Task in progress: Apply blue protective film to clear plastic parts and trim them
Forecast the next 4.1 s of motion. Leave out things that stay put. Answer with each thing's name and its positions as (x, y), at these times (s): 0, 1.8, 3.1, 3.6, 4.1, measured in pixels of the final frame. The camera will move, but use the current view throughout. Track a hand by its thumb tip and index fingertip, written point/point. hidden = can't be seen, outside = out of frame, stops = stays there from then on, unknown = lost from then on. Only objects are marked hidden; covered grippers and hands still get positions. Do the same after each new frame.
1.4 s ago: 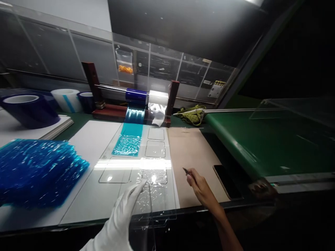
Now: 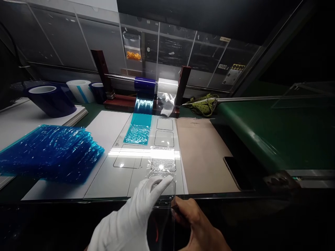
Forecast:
craft knife: (175, 208) (206, 169) stops
clear plastic part: (160, 220) (85, 242) (145, 180) (133, 185) (164, 168)
left hand: (156, 198)/(169, 176) outside/(64, 233) (134, 197)/(94, 176) (131, 192)/(94, 168) (139, 166)/(134, 145)

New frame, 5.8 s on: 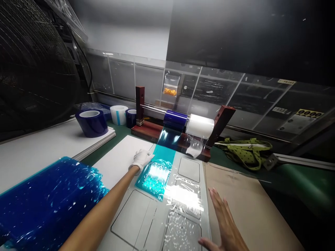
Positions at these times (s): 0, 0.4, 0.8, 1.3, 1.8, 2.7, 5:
blue protective film strip on roll: (159, 167) (156, 173) (151, 182) (132, 217) (151, 180) stops
right hand: (201, 229)/(212, 195) (202, 229)/(198, 216) outside unknown

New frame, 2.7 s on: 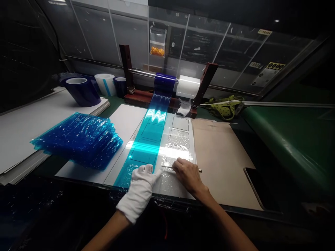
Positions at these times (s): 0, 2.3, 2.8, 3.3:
craft knife: (181, 169) (209, 165) (180, 141) (212, 164)
right hand: (176, 165)/(176, 170) (207, 165)/(206, 167) (174, 143)/(175, 140) (210, 162)/(209, 165)

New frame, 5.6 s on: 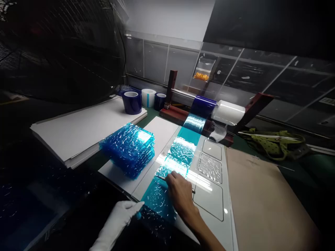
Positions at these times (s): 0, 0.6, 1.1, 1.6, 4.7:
craft knife: (175, 184) (211, 212) hidden hidden (228, 200)
cut piece of blue film: (160, 201) (160, 202) (128, 160) (126, 145) hidden
left hand: (145, 202)/(132, 216) (145, 203)/(132, 217) (115, 162)/(116, 162) (126, 162)/(120, 153) unknown
right hand: (171, 178)/(168, 185) (205, 203)/(203, 210) unknown

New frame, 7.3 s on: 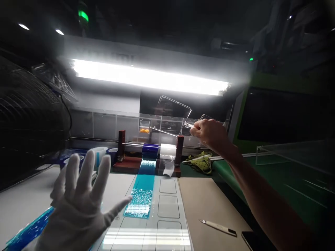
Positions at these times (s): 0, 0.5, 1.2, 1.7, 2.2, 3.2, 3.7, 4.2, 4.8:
craft knife: (218, 227) (218, 227) (218, 227) (218, 227) (218, 227) (218, 227) (218, 227) (204, 228) outside
clear plastic part: (172, 116) (152, 112) (100, 126) (80, 134) (96, 155) (148, 235) (151, 250) outside outside
clear plastic part with sprue: (210, 122) (214, 109) (176, 114) (168, 126) (165, 150) (207, 226) (205, 201) (207, 204) (207, 204)
left hand: (130, 191)/(105, 153) (135, 145)/(96, 79) (121, 150)/(84, 93) (101, 156)/(67, 100) (103, 174)/(85, 121) outside/(137, 199) unknown
right hand: (194, 130)/(199, 138) (191, 125)/(201, 136) (209, 145)/(229, 102) (196, 155)/(231, 78) (173, 179)/(182, 117) outside/(201, 191) (206, 210)/(205, 196) (203, 227)/(198, 232) outside

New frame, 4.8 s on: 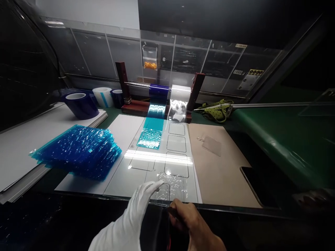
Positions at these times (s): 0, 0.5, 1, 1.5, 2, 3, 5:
craft knife: (174, 212) (175, 217) (208, 169) (216, 174) stops
clear plastic part: (158, 213) (162, 216) (158, 204) (89, 250) outside outside hidden
red air blow gun: hidden hidden hidden (168, 227) (164, 233) outside hidden
left hand: (163, 217)/(164, 195) (153, 198)/(166, 184) (156, 222)/(152, 173) (86, 232)/(108, 226) outside/(89, 220) outside/(95, 242) unknown
right hand: outside/(177, 230) outside/(178, 235) (195, 174)/(202, 170) (171, 238)/(174, 239) unknown

